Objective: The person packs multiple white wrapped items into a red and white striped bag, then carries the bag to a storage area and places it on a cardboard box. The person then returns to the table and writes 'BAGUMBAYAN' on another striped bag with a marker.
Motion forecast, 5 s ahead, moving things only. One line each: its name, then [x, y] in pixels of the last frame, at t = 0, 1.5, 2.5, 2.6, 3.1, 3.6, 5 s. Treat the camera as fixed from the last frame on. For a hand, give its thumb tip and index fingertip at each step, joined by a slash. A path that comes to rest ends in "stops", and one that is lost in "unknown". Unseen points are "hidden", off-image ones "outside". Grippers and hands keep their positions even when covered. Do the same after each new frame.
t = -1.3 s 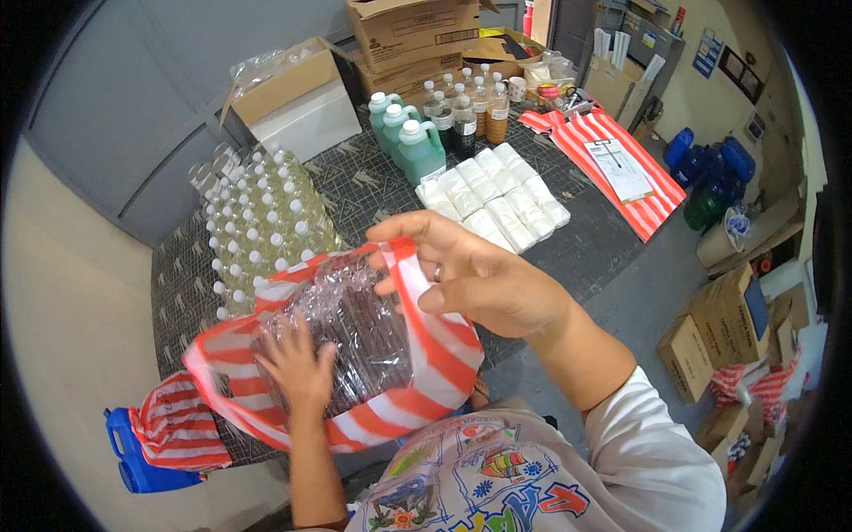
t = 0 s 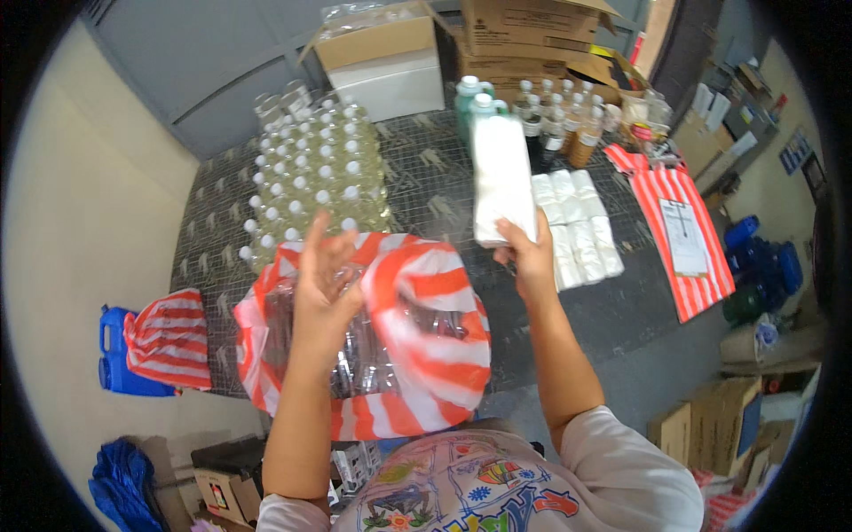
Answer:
red and white striped bag: [366, 335] [367, 349] [288, 374] [288, 374] [344, 347] [361, 344] [361, 344]
white wrapped pack: [503, 181] [434, 341] [445, 367] stops
white wrapped pack: hidden [535, 255] [506, 135] [365, 199] [343, 356] [401, 355] hidden
white wrapped pack: [566, 255] [566, 255] [566, 255] [566, 255] [566, 255] [566, 255] [366, 272]
left hand: [372, 288]/[323, 222] [440, 360]/[421, 339] [379, 283]/[303, 163] [331, 288]/[246, 156] [341, 348]/[306, 306] [421, 376]/[388, 323] [277, 341]/[213, 248]
right hand: [499, 230]/[508, 217] [527, 270]/[544, 254] [497, 190]/[495, 157] [406, 262]/[415, 187] [419, 417]/[425, 392] [559, 323]/[548, 310] [393, 386]/[411, 336]

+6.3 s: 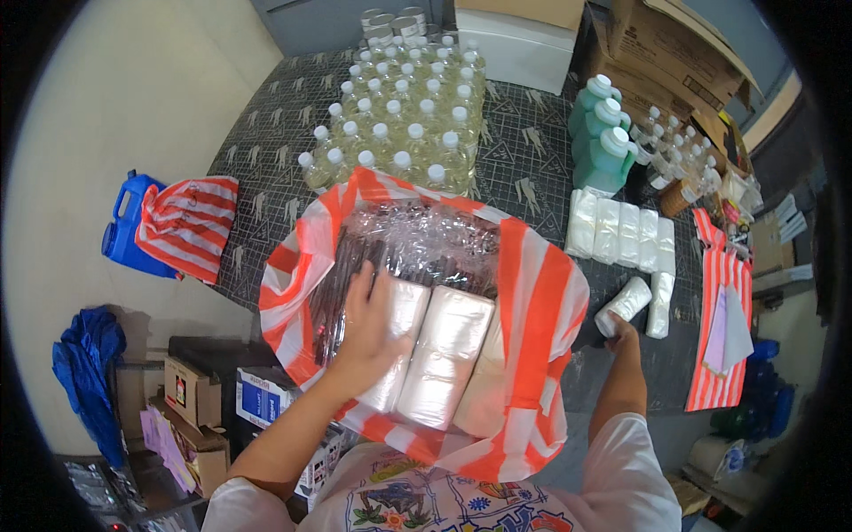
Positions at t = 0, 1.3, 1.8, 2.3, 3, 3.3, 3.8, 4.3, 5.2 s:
red and white striped bag: [423, 322] [423, 322] [423, 322] [423, 322] [423, 322] [388, 294] [397, 305] [381, 314] [381, 299]
white wrapped pack: [394, 343] [418, 340] stops
white wrapped pack: [623, 306] [344, 308] [344, 338] [389, 342] [329, 342] stops
white wrapped pack: [660, 305] [660, 305] [659, 304] [658, 304] [691, 276] [302, 302] [294, 302] [291, 311] [286, 308]
left hand: [410, 333]/[386, 272] [340, 354]/[344, 298] [382, 317]/[356, 263] [400, 311]/[373, 260] [244, 333]/[199, 262] [202, 291]/[205, 214] [169, 318]/[206, 210] [138, 288]/[201, 196] [187, 264]/[197, 193]
right hand: [606, 309]/[608, 320] [384, 508]/[404, 430] [644, 336]/[659, 336] [644, 321]/[661, 331] [619, 392]/[727, 328] [293, 354]/[298, 301] [284, 374]/[286, 347] [277, 336]/[288, 276] [614, 247]/[615, 252]

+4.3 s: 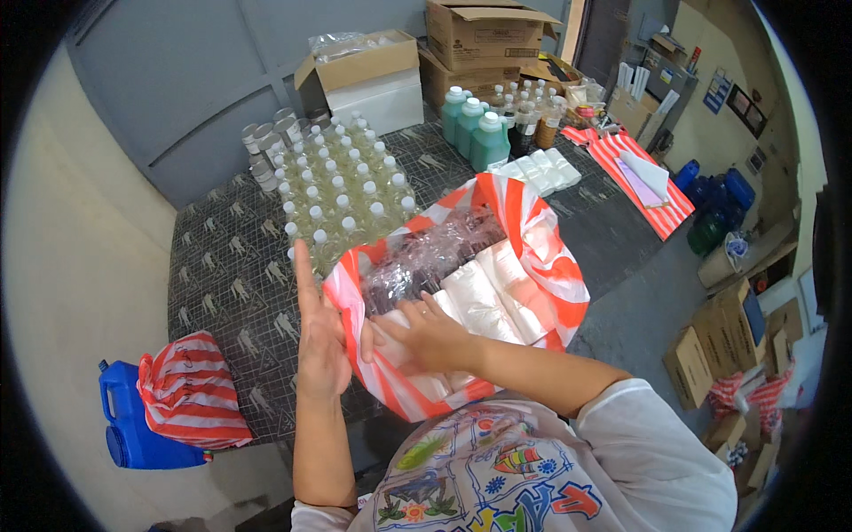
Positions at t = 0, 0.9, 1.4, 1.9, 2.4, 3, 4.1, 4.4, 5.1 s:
red and white striped bag: [455, 295] [440, 297] [444, 317] [444, 317] [444, 317] [449, 292] [470, 278] [463, 276] [463, 276]
white wrapped pack: [507, 174] [507, 174] [499, 189] [493, 198] [497, 123] [453, 274] [489, 223] [489, 230] [475, 228]
left hand: [319, 323]/[306, 247] [369, 264]/[290, 253] [423, 251]/[345, 248] [475, 173]/[445, 153] [495, 148]/[432, 107] [451, 274]/[446, 247] [493, 216]/[497, 205] [504, 212]/[496, 212] [469, 239]/[443, 209]
right hand: [394, 375]/[372, 318] [535, 181]/[537, 184] [507, 203]/[520, 197] [492, 201]/[493, 208] [529, 176]/[535, 145] [554, 240]/[541, 186] [597, 224]/[559, 166] [566, 161]/[549, 156] [513, 198]/[533, 198]

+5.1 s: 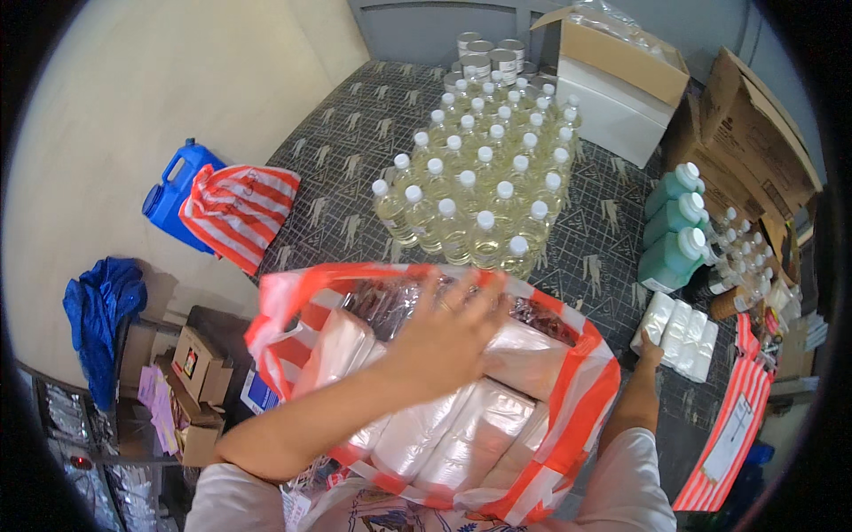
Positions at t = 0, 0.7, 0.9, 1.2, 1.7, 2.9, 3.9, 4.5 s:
red and white striped bag: [433, 388] [446, 377] [434, 375] [438, 385] [438, 385] [438, 385] [476, 407] [472, 389]
white wrapped pack: [652, 323] [450, 291] [415, 319] [403, 319] [410, 315] [430, 322] stops
white wrapped pack: [675, 332] [675, 332] [675, 332] [675, 332] [673, 332] [449, 307] [522, 302] [530, 309]
left hand: [492, 365]/[508, 308] [361, 219]/[391, 218] [363, 222]/[389, 223] [485, 330]/[493, 302] [500, 359]/[505, 308] [400, 310]/[417, 276] [461, 291]/[494, 281] [517, 347]/[539, 310]
right hand: [640, 328]/[655, 347] [516, 331]/[521, 277] [444, 333]/[452, 308] [514, 334]/[504, 320] [671, 340]/[685, 346] [542, 412]/[542, 359] [641, 464]/[624, 437] [682, 362]/[690, 333]

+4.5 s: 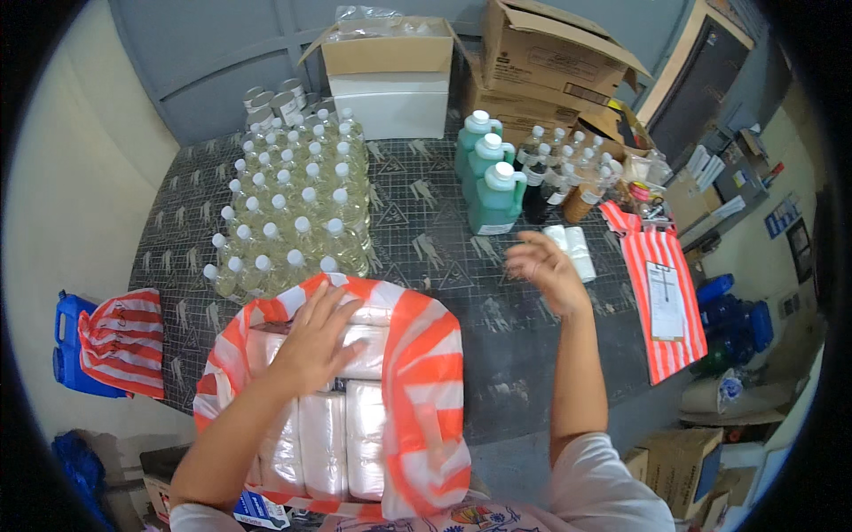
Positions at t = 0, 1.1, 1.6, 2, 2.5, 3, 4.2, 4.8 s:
red and white striped bag: [335, 396] [317, 398] [307, 398] [310, 396] [325, 390] [325, 390] [325, 390] [306, 400]
white wrapped pack: [556, 243] [311, 247] [248, 316] [265, 315] [279, 314] stops
white wrapped pack: [579, 253] [579, 253] [579, 253] [579, 253] [579, 253] [581, 253] [508, 243] [258, 357]
left hand: [352, 346]/[351, 309] [201, 305]/[221, 287] [194, 305]/[222, 290] [195, 306]/[219, 292] [303, 395]/[296, 337] [346, 402]/[319, 350] [343, 388]/[317, 334] [199, 378]/[160, 332]
right hand: [530, 279]/[526, 252] [386, 296]/[379, 256] [304, 325]/[295, 313] [301, 332]/[304, 327] [469, 210]/[472, 205] [565, 280]/[585, 261] [530, 275]/[533, 258] [301, 347]/[300, 317]

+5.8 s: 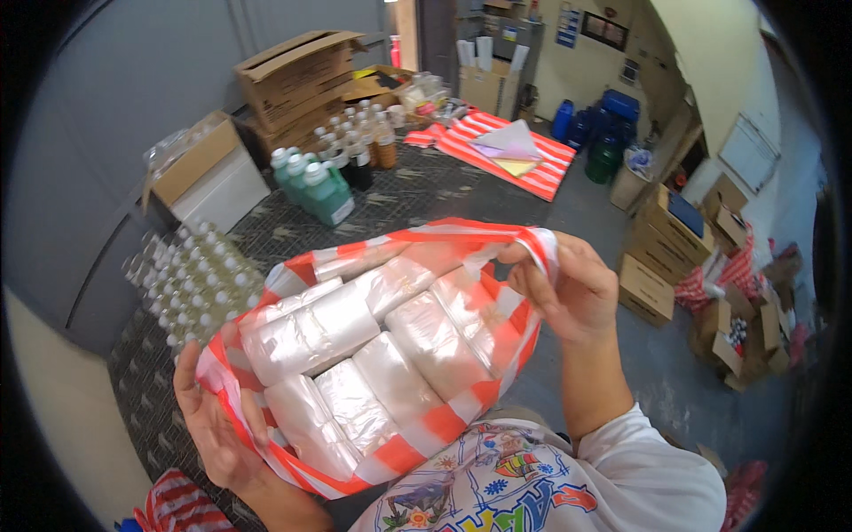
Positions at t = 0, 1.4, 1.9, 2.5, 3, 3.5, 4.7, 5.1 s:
red and white striped bag: [373, 352] [750, 347] [768, 368] [787, 387] hidden hidden hidden hidden
left hand: [220, 446]/[185, 333] [745, 322]/[746, 324] [768, 343]/[768, 345] [791, 374]/[790, 376] unknown
right hand: [565, 247]/[508, 254] [753, 365]/[743, 366] [773, 384]/[765, 385] [793, 398]/[789, 399] unknown

